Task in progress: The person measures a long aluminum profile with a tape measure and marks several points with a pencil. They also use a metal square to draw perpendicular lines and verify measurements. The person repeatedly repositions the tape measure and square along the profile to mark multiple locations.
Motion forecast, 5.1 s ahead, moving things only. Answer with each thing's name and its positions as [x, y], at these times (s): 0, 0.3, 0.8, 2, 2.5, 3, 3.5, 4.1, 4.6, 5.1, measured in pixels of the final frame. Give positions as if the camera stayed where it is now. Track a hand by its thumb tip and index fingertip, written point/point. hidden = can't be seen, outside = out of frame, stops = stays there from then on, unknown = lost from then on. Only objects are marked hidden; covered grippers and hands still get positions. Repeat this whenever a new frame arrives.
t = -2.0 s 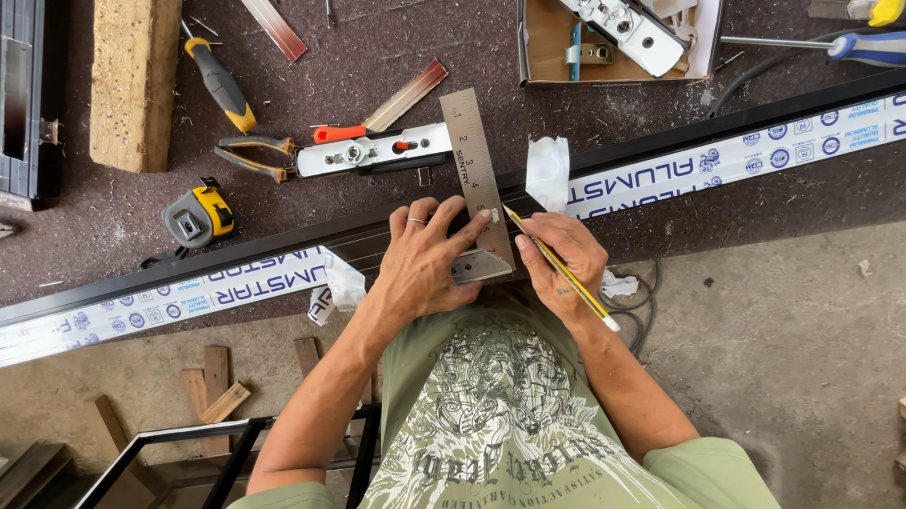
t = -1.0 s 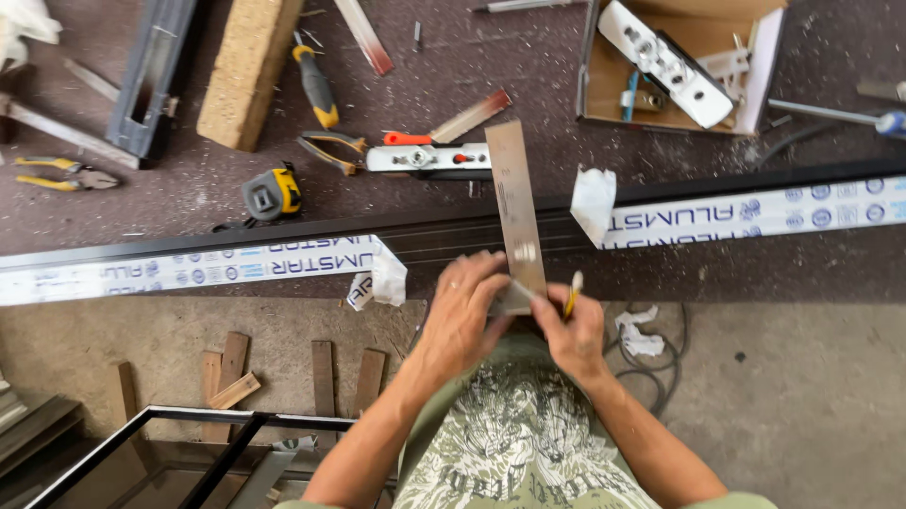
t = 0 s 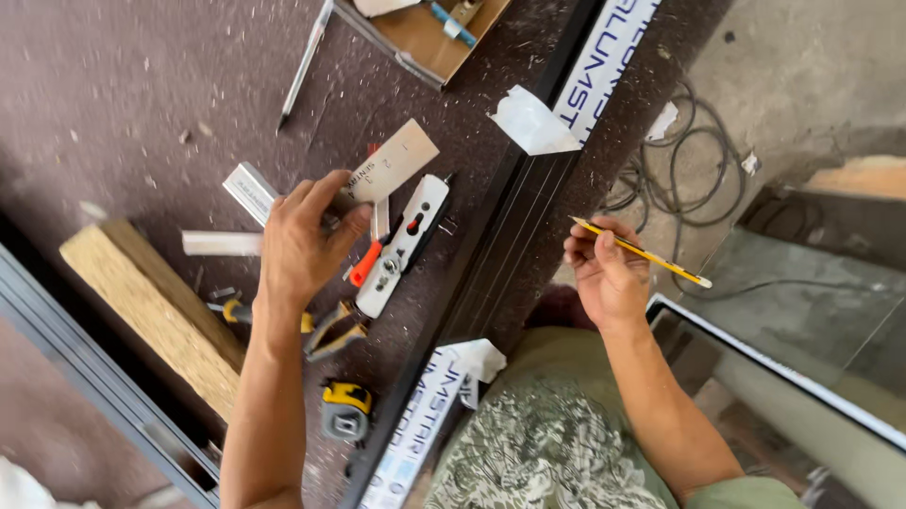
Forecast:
yellow and black pencil: [640, 252] [615, 255] [607, 250] [649, 319] [487, 316] [538, 325] [625, 204] [630, 269] [610, 264] [598, 265]
metal try square: [354, 195] [345, 172] [343, 159] [321, 178] stops
yellow and gray tape measure: [345, 411] [345, 411] [345, 411] [354, 408] [404, 403] [455, 360] [450, 167] stops
left hand: [372, 207]/[348, 172] [367, 177]/[348, 145] [360, 161]/[337, 120] [367, 443]/[355, 374] [420, 391]/[425, 343] [462, 408]/[501, 318] [466, 171]/[470, 164] [459, 173]/[452, 171] [457, 172]/[455, 164] [458, 172]/[459, 164]
right hand: [603, 231]/[596, 213] [573, 224]/[577, 214] [562, 213]/[568, 203] [609, 307]/[600, 303] [446, 341]/[447, 306] [485, 357]/[487, 348] [551, 197]/[556, 198] [631, 254]/[582, 250] [565, 243]/[564, 231] [552, 236]/[560, 224]

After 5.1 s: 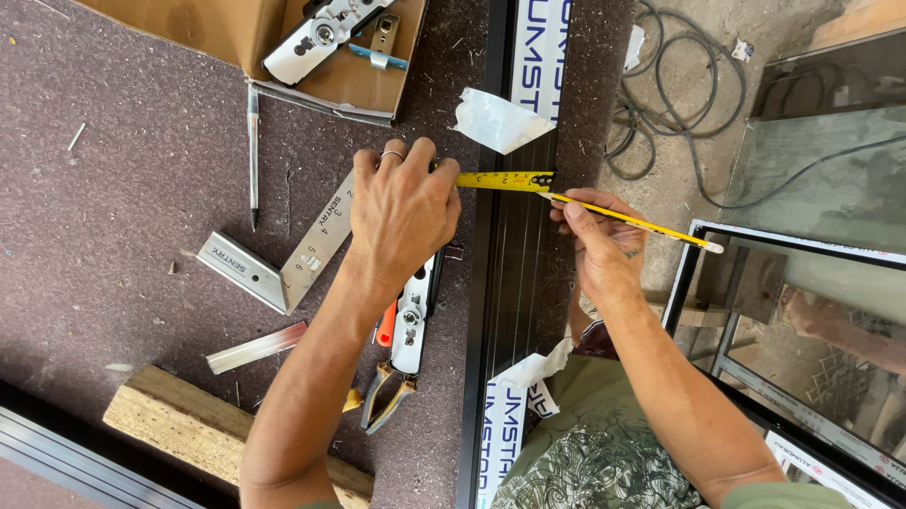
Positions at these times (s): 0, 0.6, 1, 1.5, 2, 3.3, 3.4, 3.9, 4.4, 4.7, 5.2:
yellow and black pencil: [631, 221] [633, 225] [634, 224] [637, 213] [632, 276] [649, 204] [655, 209] [642, 198] [618, 194] stops
yellow and gray tape measure: [433, 180] [435, 180] [430, 170] [316, 239] [303, 267] [312, 261] [315, 260] [319, 263] [322, 260] stops
left hand: [449, 184]/[446, 175] [450, 184]/[444, 181] [449, 174]/[441, 173] [334, 227]/[319, 216] [319, 254]/[302, 249] [329, 246]/[312, 238] [328, 246]/[313, 243] [334, 252]/[313, 248] [337, 248]/[316, 244] stops
right hand: [570, 209]/[574, 193] [570, 211]/[575, 197] [571, 209]/[574, 196] [574, 207]/[575, 196] [570, 272]/[569, 259] [588, 189]/[592, 178] [595, 196]/[605, 183] [621, 191]/[608, 178] [594, 190]/[590, 177] stops

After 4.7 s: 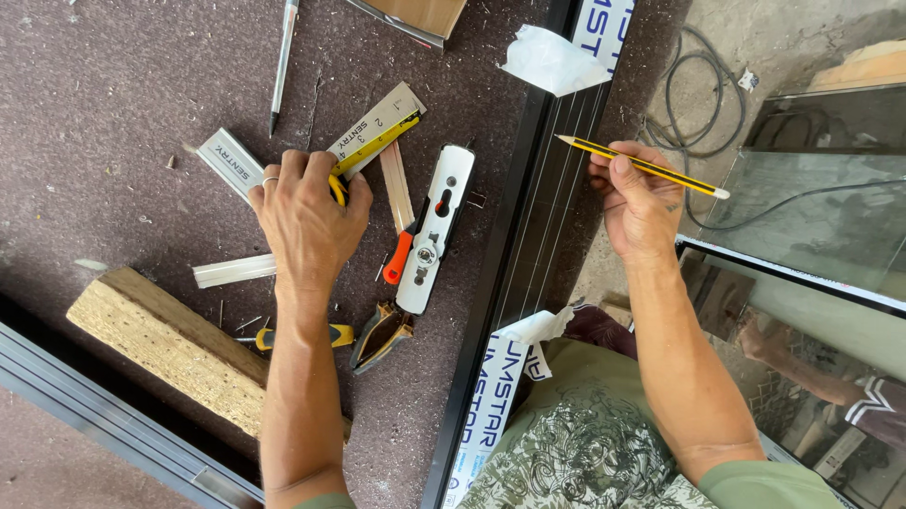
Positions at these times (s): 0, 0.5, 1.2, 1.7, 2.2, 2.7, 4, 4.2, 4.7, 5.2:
yellow and black pencil: [643, 165] [650, 163] [707, 145] [433, 258] [389, 263] [412, 156] [450, 124] stops
yellow and gray tape measure: [335, 187] [338, 189] [325, 203] stops
black door handle with silver backplate: [435, 230] [435, 230] [435, 230] [435, 230] [384, 140] [345, 60] stops
left hand: [355, 176]/[332, 168] [356, 178]/[333, 172] [380, 175]/[338, 122] [467, 258]/[485, 245] [444, 271]/[435, 255] [477, 152]/[461, 143] [514, 124]/[498, 126] [518, 122]/[500, 124] [523, 125]/[503, 126] [525, 126]/[503, 126]
right hand: [616, 158]/[619, 143] [621, 155]/[622, 143] [634, 177]/[624, 159] [521, 237]/[516, 210] [431, 117]/[415, 98] [528, 45]/[531, 28] [571, 180]/[574, 158] stops

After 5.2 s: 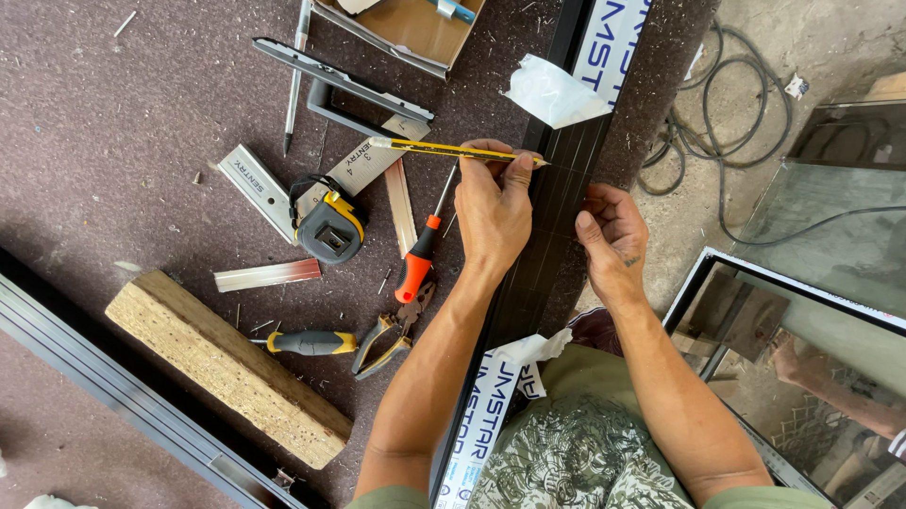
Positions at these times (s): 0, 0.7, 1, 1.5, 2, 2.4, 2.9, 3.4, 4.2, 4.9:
yellow and black pencil: [460, 151] [461, 148] [458, 165] [453, 184] [443, 223] [447, 203] [441, 231] [428, 270] [447, 199] [459, 149]
left hand: [527, 155]/[507, 153] [529, 152]/[507, 150] [525, 166]/[504, 162] [519, 186]/[500, 182] [506, 230]/[489, 224] [510, 214]/[492, 207] [504, 242]/[485, 236] [492, 275]/[474, 269] [511, 212]/[491, 202] [532, 157]/[505, 145]

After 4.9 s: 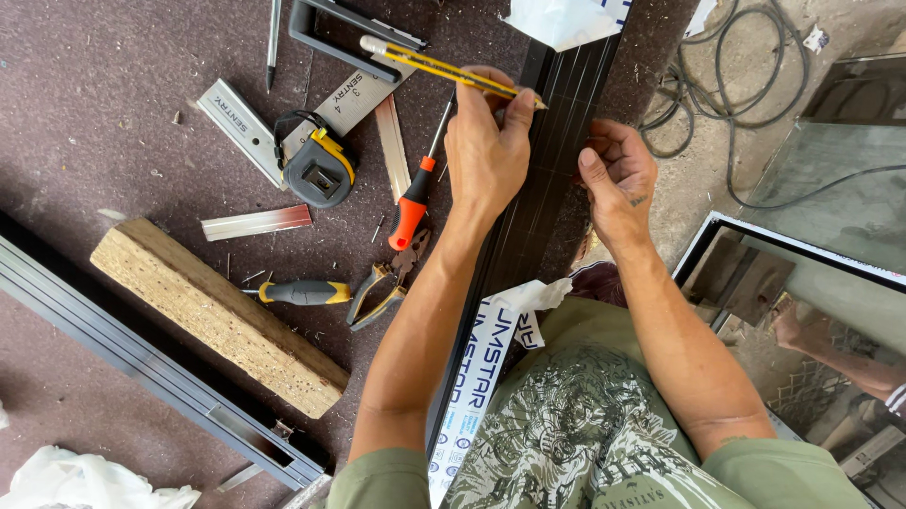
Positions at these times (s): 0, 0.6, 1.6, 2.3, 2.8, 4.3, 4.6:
yellow and black pencil: [453, 75] [449, 99] [594, 236] outside outside hidden outside
long black aluminum profile with printed film: [546, 170] [546, 170] [546, 170] [546, 170] [546, 170] [549, 202] [550, 144]
left hand: [532, 82]/[503, 70] [522, 104]/[498, 95] [605, 299]/[583, 300] unknown
right hand: [578, 137]/[585, 109] [580, 139]/[585, 110] [664, 246]/[634, 223] outside [678, 14]/[659, 6] unknown

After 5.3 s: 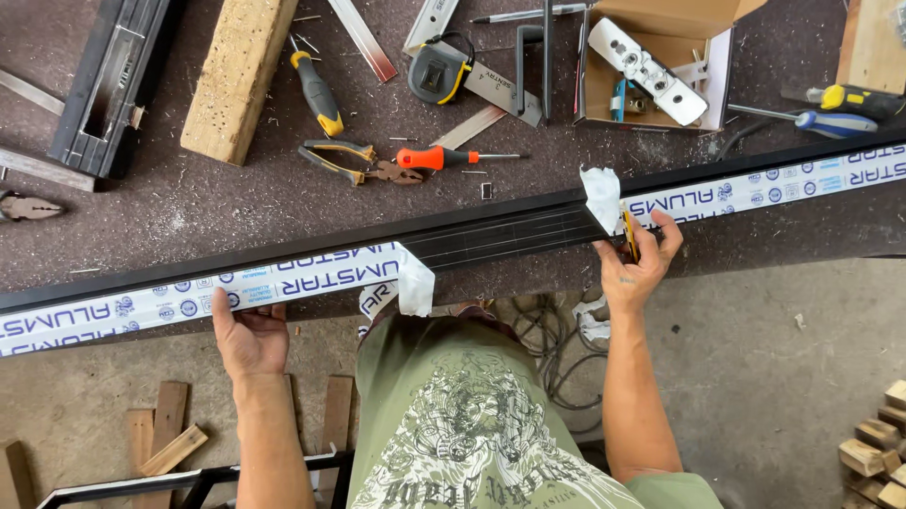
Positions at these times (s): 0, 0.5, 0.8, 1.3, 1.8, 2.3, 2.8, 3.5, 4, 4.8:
yellow and black pencil: [630, 235] [628, 228] [628, 229] [624, 228] [665, 245] [551, 340] [638, 287] [625, 213] [609, 227] [608, 235]
yellow and gray tape measure: [439, 73] [439, 73] [439, 73] [438, 73] [318, 215] [522, 380] [441, 371] [423, 267] [425, 275] [425, 278]
left hand: [203, 271]/[228, 262] [317, 250]/[310, 244] [392, 137]/[374, 103] [437, 103]/[475, 14] [327, 214]/[346, 160] [556, 403]/[530, 318] [475, 374]/[469, 338] [450, 260]/[441, 256] [446, 265]/[440, 259] [446, 268]/[440, 263]
right hand: [582, 226]/[625, 202] [586, 227]/[626, 205] [587, 227]/[625, 206] [591, 234]/[624, 206] [620, 247]/[641, 231] [538, 375]/[538, 355] [607, 325]/[607, 313] [601, 232]/[605, 211] [594, 234]/[599, 219] [591, 240]/[598, 225]

